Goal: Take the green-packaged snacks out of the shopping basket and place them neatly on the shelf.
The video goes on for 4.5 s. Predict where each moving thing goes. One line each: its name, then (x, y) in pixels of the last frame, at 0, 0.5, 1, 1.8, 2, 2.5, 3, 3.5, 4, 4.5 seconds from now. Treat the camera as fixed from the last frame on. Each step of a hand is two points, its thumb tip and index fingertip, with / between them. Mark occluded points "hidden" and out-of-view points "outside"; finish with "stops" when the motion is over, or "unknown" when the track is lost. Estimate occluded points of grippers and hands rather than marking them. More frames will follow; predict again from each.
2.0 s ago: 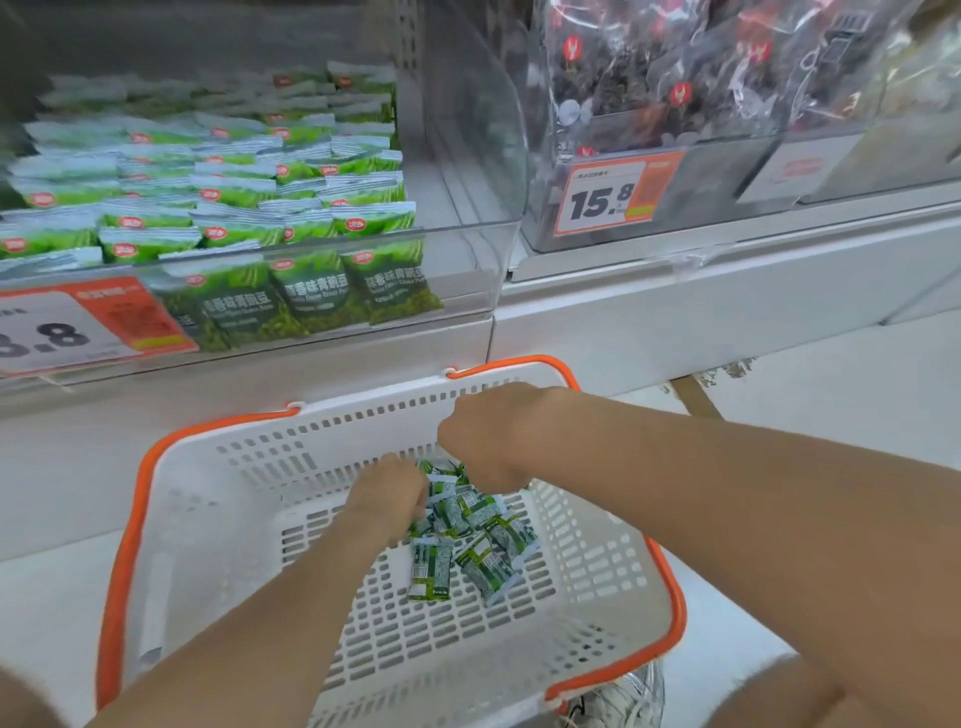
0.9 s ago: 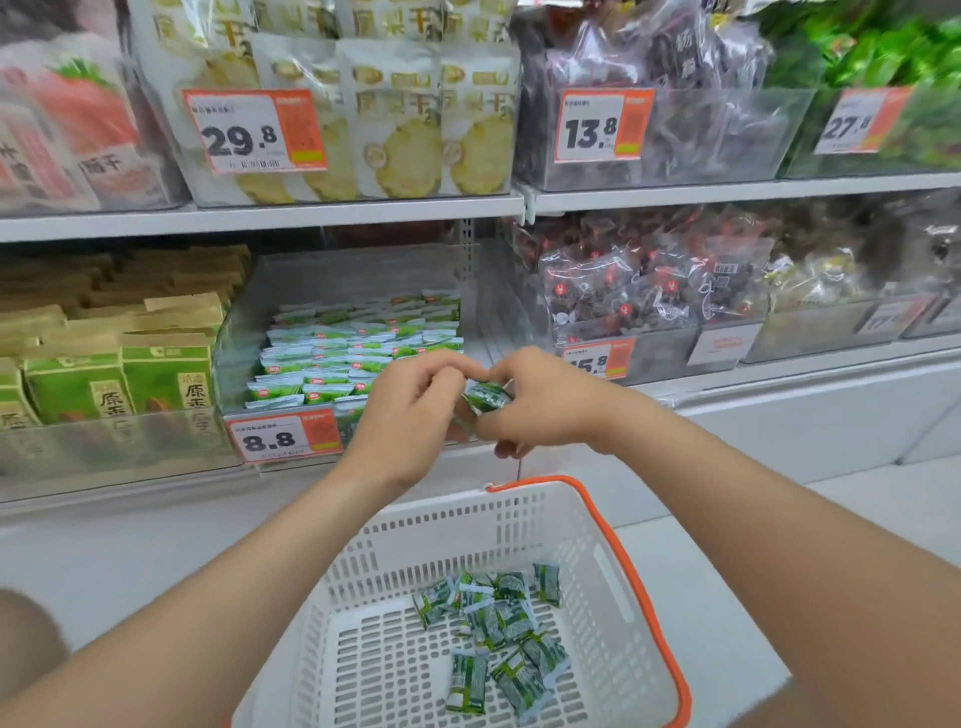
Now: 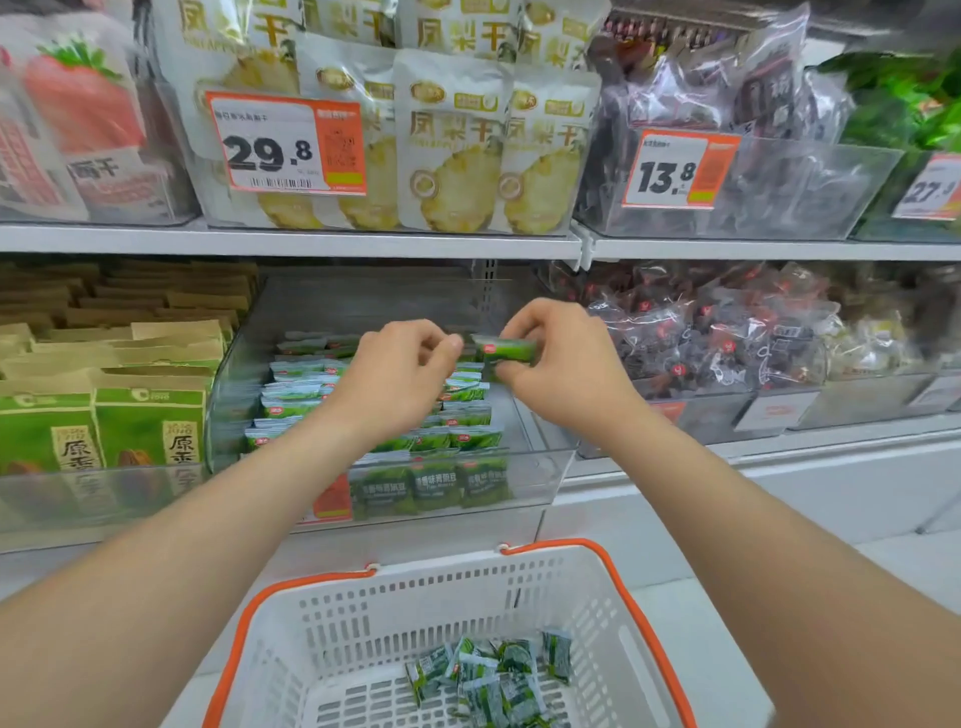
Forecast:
green pea snack packet: (557, 654) (557, 654) (557, 654) (557, 654) (557, 654) (551, 654) (546, 653) (496, 629) (461, 595) (467, 449)
left hand: (459, 341)/(457, 363) (458, 403)/(439, 359) (455, 405)/(437, 364) (465, 396)/(464, 388) (487, 477)/(484, 468) (452, 596)/(434, 604) (450, 585)/(433, 593) (436, 606)/(435, 601) (484, 621)/(465, 563) (453, 394)/(449, 441)
right hand: (508, 366)/(509, 348) (509, 347)/(497, 336) (497, 323)/(485, 310) (500, 351)/(486, 348) (543, 443)/(531, 436) (559, 672)/(546, 644) (556, 681)/(555, 655) (514, 627)/(499, 621) (487, 572)/(476, 569) (461, 470)/(478, 448)

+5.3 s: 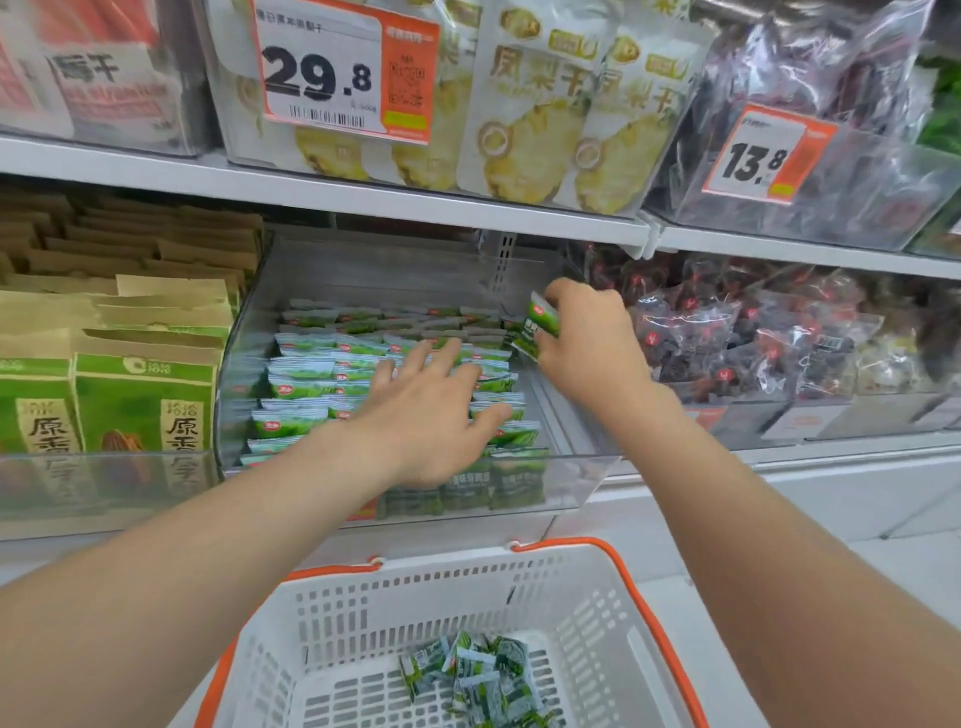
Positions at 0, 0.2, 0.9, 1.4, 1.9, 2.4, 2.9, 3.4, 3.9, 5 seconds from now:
green pea snack packet: (536, 326) (511, 339) hidden hidden (518, 352) (518, 352) (518, 352) (518, 352) (518, 352) hidden
green pea snack packet: hidden hidden hidden hidden hidden hidden (488, 641) (492, 561) (534, 471) hidden
left hand: (504, 401)/(474, 370) (497, 409)/(475, 371) (488, 414)/(472, 375) (488, 405)/(462, 393) (549, 546)/(528, 549) (458, 716)/(436, 722) (431, 649)/(431, 666) (543, 621)/(508, 622) (548, 520)/(542, 489) (484, 427)/(470, 429)
right hand: (547, 339)/(551, 320) (540, 337)/(524, 321) (523, 330)/(512, 314) (527, 325)/(521, 308) (589, 509)/(563, 514) (510, 716)/(491, 700) (479, 668)/(490, 619) (509, 579)/(510, 595) (542, 484)/(542, 468) (538, 333)/(521, 318)

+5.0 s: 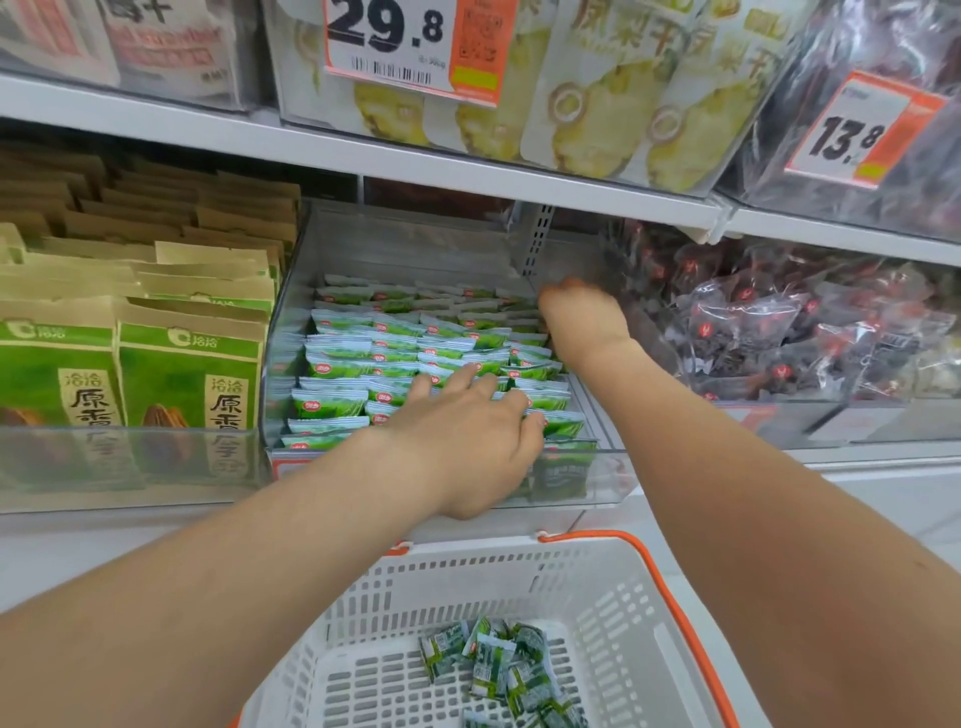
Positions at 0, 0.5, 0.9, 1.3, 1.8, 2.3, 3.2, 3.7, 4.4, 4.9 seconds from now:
green pea snack packet: (562, 718) (562, 718) (562, 718) (558, 714) (519, 668) (551, 568) (566, 347) (573, 358) (585, 375) (585, 375)
left hand: (532, 417)/(512, 417) (591, 487)/(582, 471) (495, 721)/(482, 725) (491, 717)/(473, 724) (495, 681)/(479, 683) (551, 634)/(534, 613) (539, 493)/(541, 418) (508, 471)/(534, 428) (570, 682)/(552, 683) (495, 722)/outside
right hand: (581, 319)/(562, 303) (638, 389)/(619, 403) (585, 670)/(588, 678) outside (517, 678)/(525, 675) (557, 570)/(548, 566) (611, 347)/(593, 344) (591, 330)/(564, 312) (588, 622)/(591, 642) outside

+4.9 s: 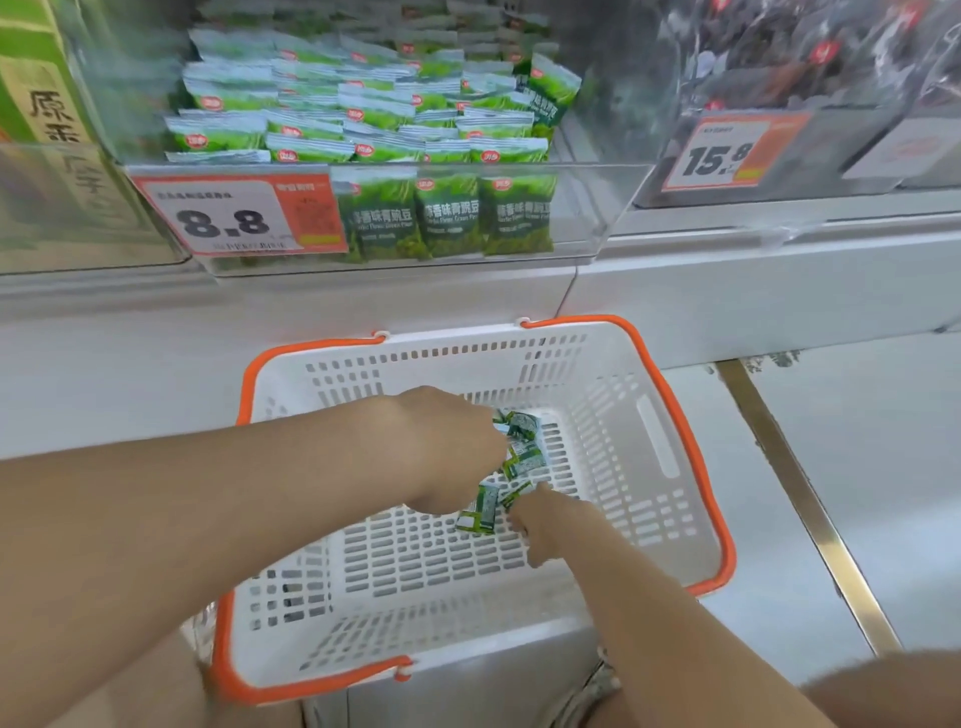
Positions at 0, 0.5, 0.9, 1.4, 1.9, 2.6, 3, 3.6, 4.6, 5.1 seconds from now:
green pea snack packet: (518, 501) (498, 418) (495, 301) (533, 87) (534, 45) hidden hidden hidden (537, 83) (537, 83)
left hand: (459, 458)/(444, 467) (462, 405)/(447, 400) (464, 363)/(445, 342) (524, 161)/(465, 108) (516, 115)/(468, 107) (524, 94)/(506, 98) (516, 125)/(497, 84) (512, 116)/(474, 117) (426, 448)/(405, 456) unknown
right hand: (538, 556)/(534, 532) (480, 432)/(499, 430) (475, 297)/(485, 297) (506, 55)/(521, 83) (563, 46)/(573, 0) (533, 96)/(520, 71) (567, 69)/(524, 24) (570, 73)/(533, 49) (557, 425)/(537, 429) (478, 532)/(471, 489)

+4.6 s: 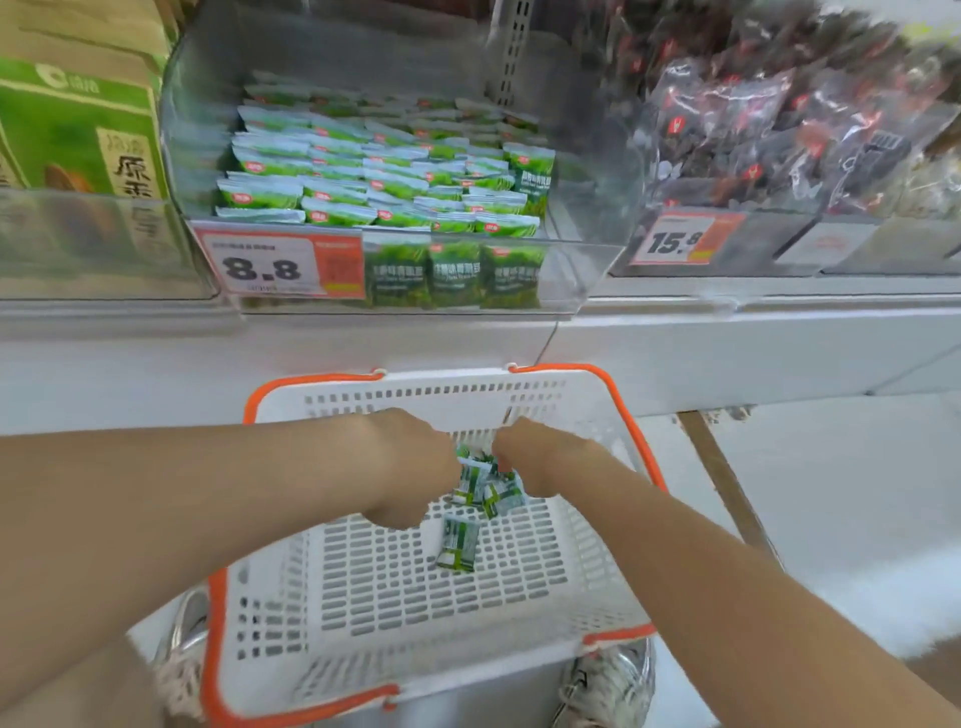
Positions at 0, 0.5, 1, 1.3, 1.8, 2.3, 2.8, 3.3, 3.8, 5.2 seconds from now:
green pea snack packet: (458, 543) (443, 548) (438, 479) (455, 395) (501, 271) (575, 81) (519, 170) (526, 171) (537, 174) (537, 174)
right hand: (534, 466)/(516, 469) (453, 573)/(448, 529) (430, 459)/(425, 460) (453, 370)/(455, 357) (517, 269)/(532, 231) (553, 112)/(570, 87) (544, 173)/(537, 156) (558, 165)/(535, 145) (565, 341)/(586, 351) (484, 441)/(463, 437)

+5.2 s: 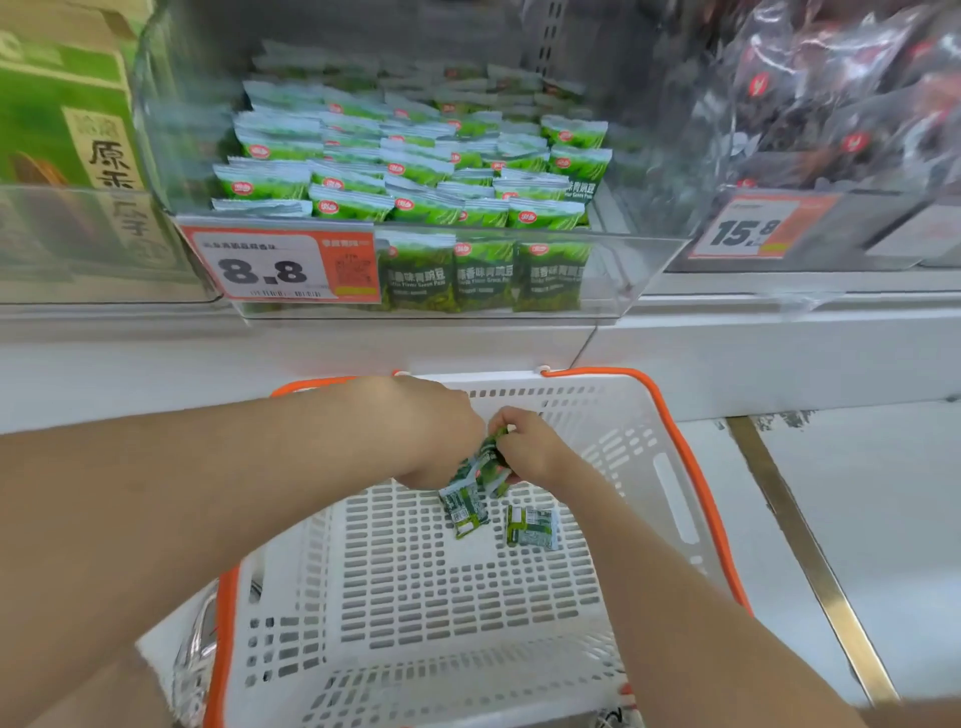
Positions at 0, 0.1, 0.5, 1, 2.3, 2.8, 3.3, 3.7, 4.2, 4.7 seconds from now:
green pea snack packet: (490, 458) (485, 438) (481, 402) (541, 207) (577, 162) (588, 184) stops
green pea snack packet: (532, 527) (532, 527) (532, 527) (532, 527) (532, 527) (532, 527) (516, 527) (517, 491) (522, 379) (577, 279)
right hand: (515, 447)/(492, 443) (500, 425)/(472, 420) (432, 389)/(458, 386) (513, 199)/(534, 178) (601, 152)/(586, 123) (570, 429)/(560, 440) (552, 557)/(525, 515) (496, 506)/(512, 512) (507, 339)/(507, 360) (569, 241)/(557, 264)

